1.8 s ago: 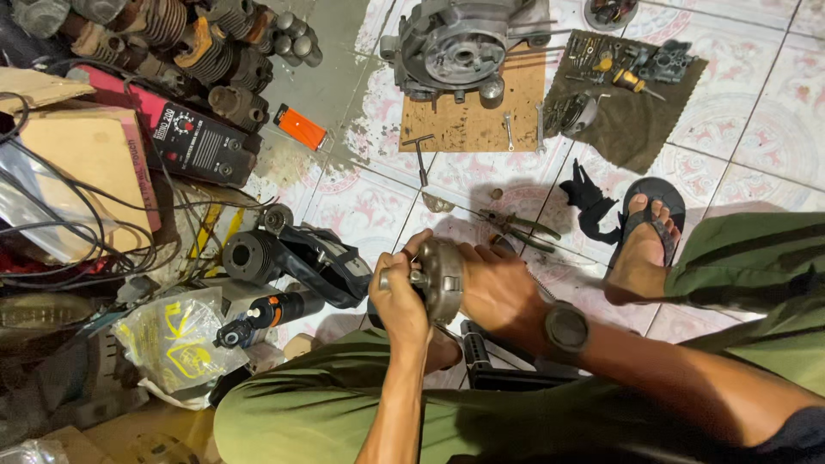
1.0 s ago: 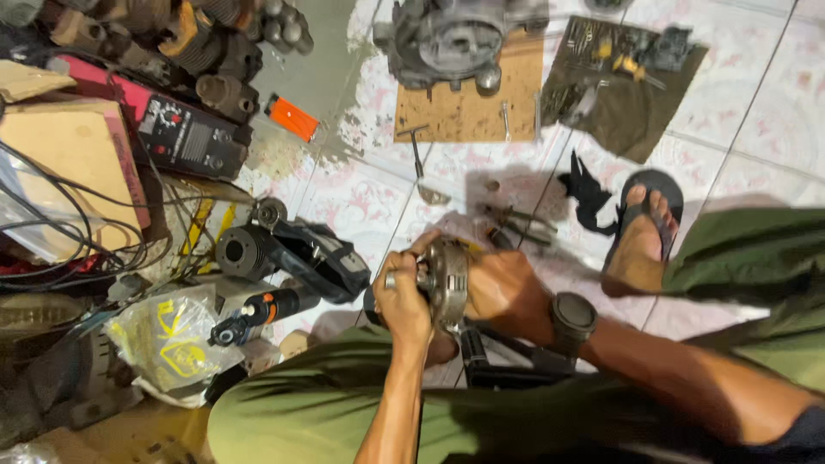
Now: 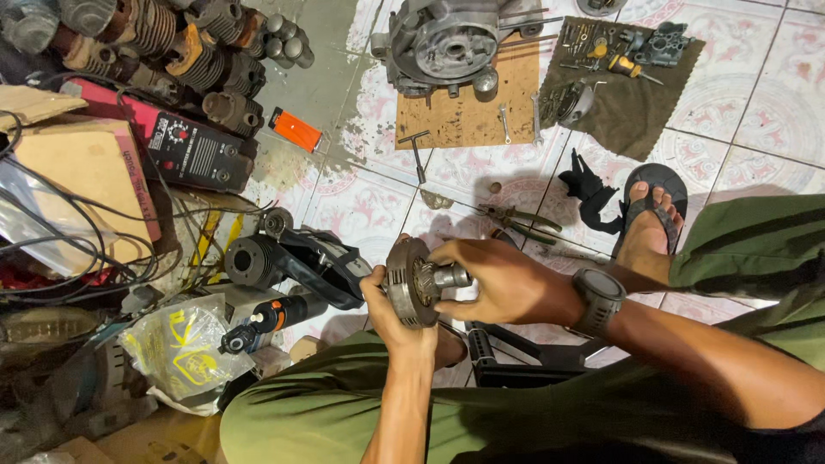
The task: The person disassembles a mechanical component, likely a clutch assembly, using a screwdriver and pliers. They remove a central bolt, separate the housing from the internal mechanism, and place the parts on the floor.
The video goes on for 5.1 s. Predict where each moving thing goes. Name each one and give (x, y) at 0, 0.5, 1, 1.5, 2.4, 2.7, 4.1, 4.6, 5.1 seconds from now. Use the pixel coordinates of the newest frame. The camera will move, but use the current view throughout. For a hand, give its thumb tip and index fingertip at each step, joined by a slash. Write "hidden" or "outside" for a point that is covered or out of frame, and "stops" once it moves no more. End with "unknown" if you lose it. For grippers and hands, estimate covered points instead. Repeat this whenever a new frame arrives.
round metal clutch assembly with shaft: (414, 282) (417, 284) (414, 297) (430, 277) (443, 281) (459, 303) (437, 273) (462, 270) (459, 269)
left hand: (360, 252)/(377, 268) (380, 252)/(399, 251) (405, 299)/(424, 274) (401, 301)/(412, 264) (406, 267)/(423, 287) (434, 274)/(435, 299) (424, 260)/(436, 257) (474, 257)/(475, 254) (485, 264)/(466, 262)
right hand: (444, 313)/(435, 265) (441, 310)/(426, 267) (432, 329)/(418, 278) (451, 274)/(436, 266) (453, 268)/(447, 263) (473, 355)/(452, 336) (447, 281)/(471, 268) (490, 298)/(469, 264) (502, 273)/(480, 262)

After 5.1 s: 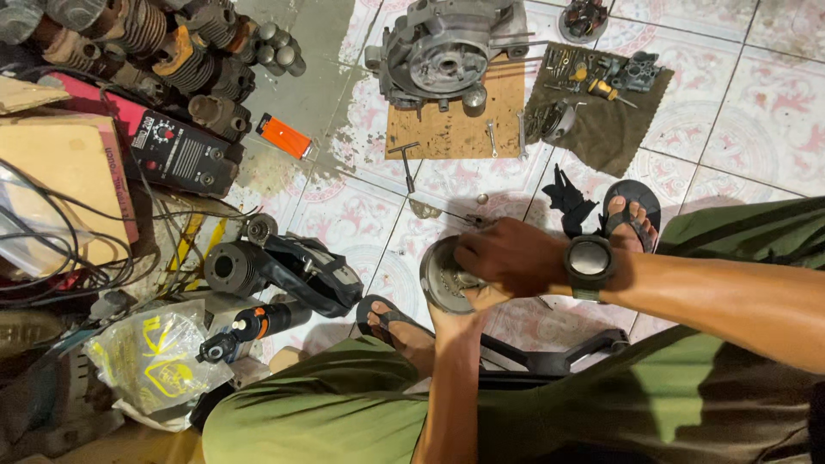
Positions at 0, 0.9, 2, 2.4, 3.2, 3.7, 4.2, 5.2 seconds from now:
round metal clutch assembly with shaft: (450, 275) (465, 276) (481, 291) (483, 289) (493, 313) (483, 270) (488, 288) (487, 270)
left hand: (474, 272)/(455, 270) (439, 279)/(452, 275) (455, 275)/(462, 294) (454, 264)/(463, 280) (467, 281)/(474, 300) (438, 244)/(461, 243) (461, 260)/(470, 286) (453, 256)/(448, 263)
right hand: (494, 278)/(473, 265) (493, 280)/(505, 284) (503, 320)/(496, 310) (491, 321)/(500, 315) (511, 339)/(522, 340) (506, 259)/(511, 272) (499, 327)/(502, 316) (494, 290)/(506, 281)

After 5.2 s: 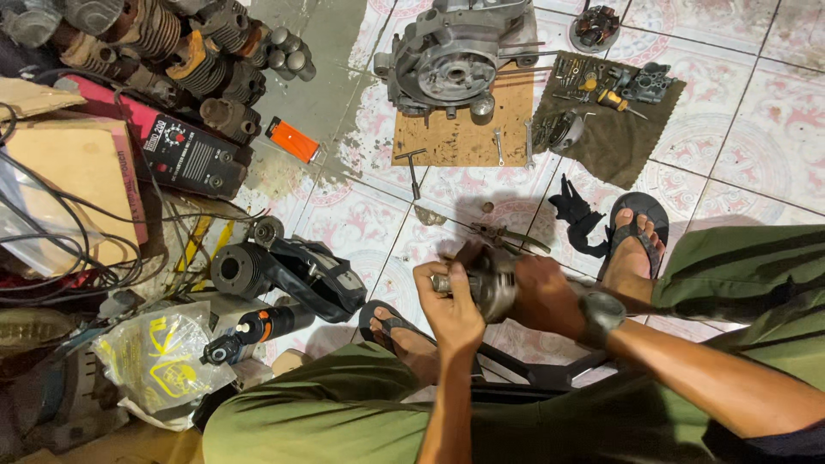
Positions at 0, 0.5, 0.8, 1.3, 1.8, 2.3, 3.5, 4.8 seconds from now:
round metal clutch assembly with shaft: (491, 285) (490, 288) (486, 274) (499, 310) (485, 280) (498, 279) (500, 298) (484, 301)
left hand: (457, 271)/(452, 277) (465, 279)/(455, 254) (450, 260)/(465, 250) (482, 289)/(481, 263) (442, 269)/(451, 258) (482, 277)/(465, 269) (492, 283)/(500, 255) (461, 276)/(477, 275)
right hand: (497, 304)/(510, 295) (504, 323)/(511, 292) (495, 266)/(503, 267) (510, 328)/(510, 323) (502, 282)/(497, 273) (496, 307)/(496, 295) (511, 332)/(495, 307) (491, 336)/(512, 348)

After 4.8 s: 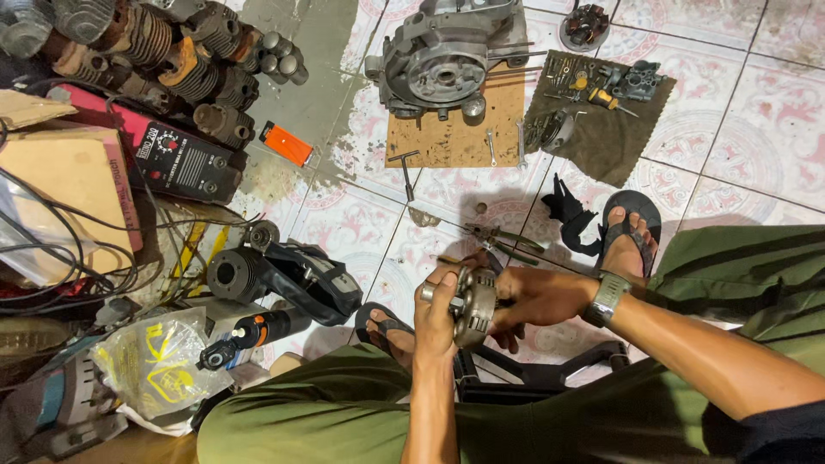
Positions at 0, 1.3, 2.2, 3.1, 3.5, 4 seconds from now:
round metal clutch assembly with shaft: (473, 304) (457, 296) (460, 294) (451, 290) (442, 288) (459, 303)
left hand: (451, 279)/(467, 278) (433, 274)/(450, 259) (447, 271)/(453, 260) (433, 269)/(440, 259) (420, 274)/(428, 264) (440, 281)/(448, 270)
right hand: (480, 339)/(500, 351) (479, 327)/(491, 302) (479, 319)/(499, 309) (476, 315)/(474, 283) (481, 289)/(482, 277) (469, 320)/(486, 317)

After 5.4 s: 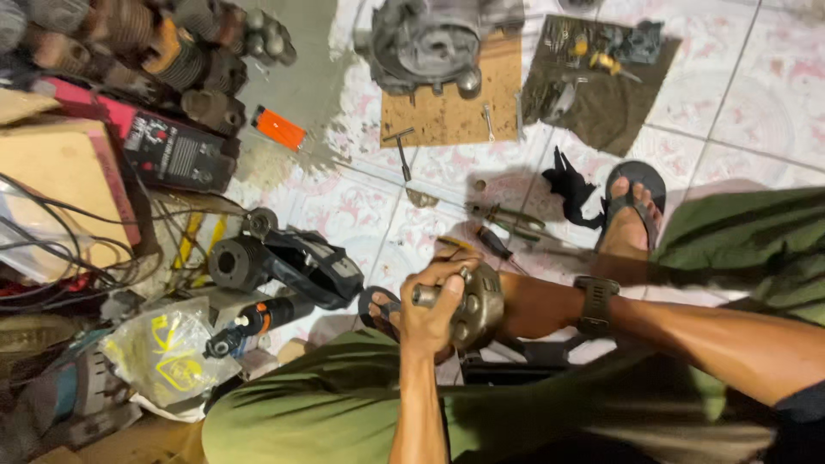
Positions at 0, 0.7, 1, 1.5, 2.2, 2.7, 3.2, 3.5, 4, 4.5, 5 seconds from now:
round metal clutch assembly with shaft: (474, 304) (463, 273) (450, 276) (445, 275) (436, 276) (440, 279) (439, 277) (439, 278) (440, 280) (440, 279) (469, 296)
left hand: (464, 276)/(477, 266) (436, 250)/(451, 248) (423, 260)/(437, 249) (420, 254)/(435, 241) (413, 256)/(427, 241) (415, 258)/(430, 242) (420, 258)/(430, 241) (413, 257)/(428, 241) (413, 258)/(428, 243) (410, 258)/(427, 244) (450, 269)/(467, 266)
right hand: (474, 334)/(474, 323) (469, 285)/(473, 280) (464, 310)/(472, 280) (468, 306)/(482, 286) (457, 298)/(456, 267) (452, 305)/(461, 273) (455, 295)/(460, 275) (453, 299)/(451, 264) (452, 317)/(458, 268) (472, 307)/(471, 282) (461, 345)/(477, 329)

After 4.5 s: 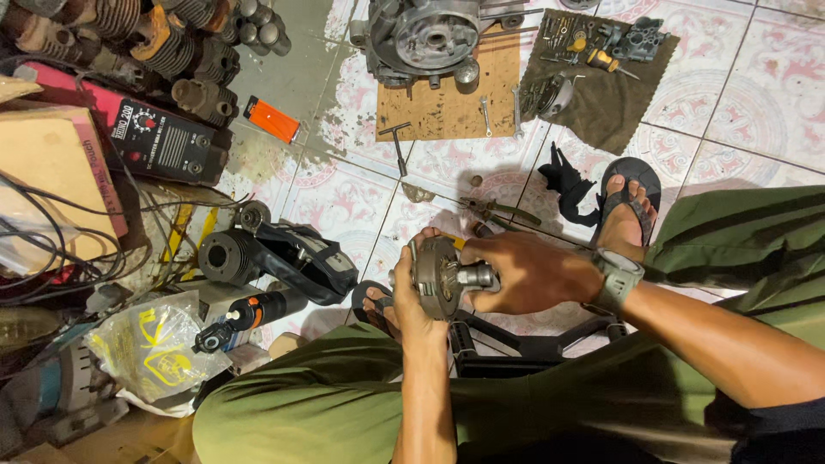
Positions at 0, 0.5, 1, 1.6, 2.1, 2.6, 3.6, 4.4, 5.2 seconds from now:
round metal clutch assembly with shaft: (438, 277) (468, 294) (469, 289) (458, 267) (461, 287) (455, 271) (451, 267) (455, 273) (457, 275)
left hand: (408, 255)/(425, 242) (449, 267)/(466, 264) (464, 269)/(464, 259) (435, 252)/(443, 244) (457, 267)/(463, 259) (439, 251)/(447, 246) (430, 248)/(441, 240) (437, 252)/(441, 245) (448, 256)/(452, 253)
right hand: (470, 305)/(469, 280) (458, 343)/(474, 328) (462, 328)/(470, 323) (480, 255)/(489, 268) (468, 319)/(497, 317) (488, 283)/(498, 279) (486, 273)/(493, 269) (471, 290)/(494, 284) (464, 293)/(494, 292)

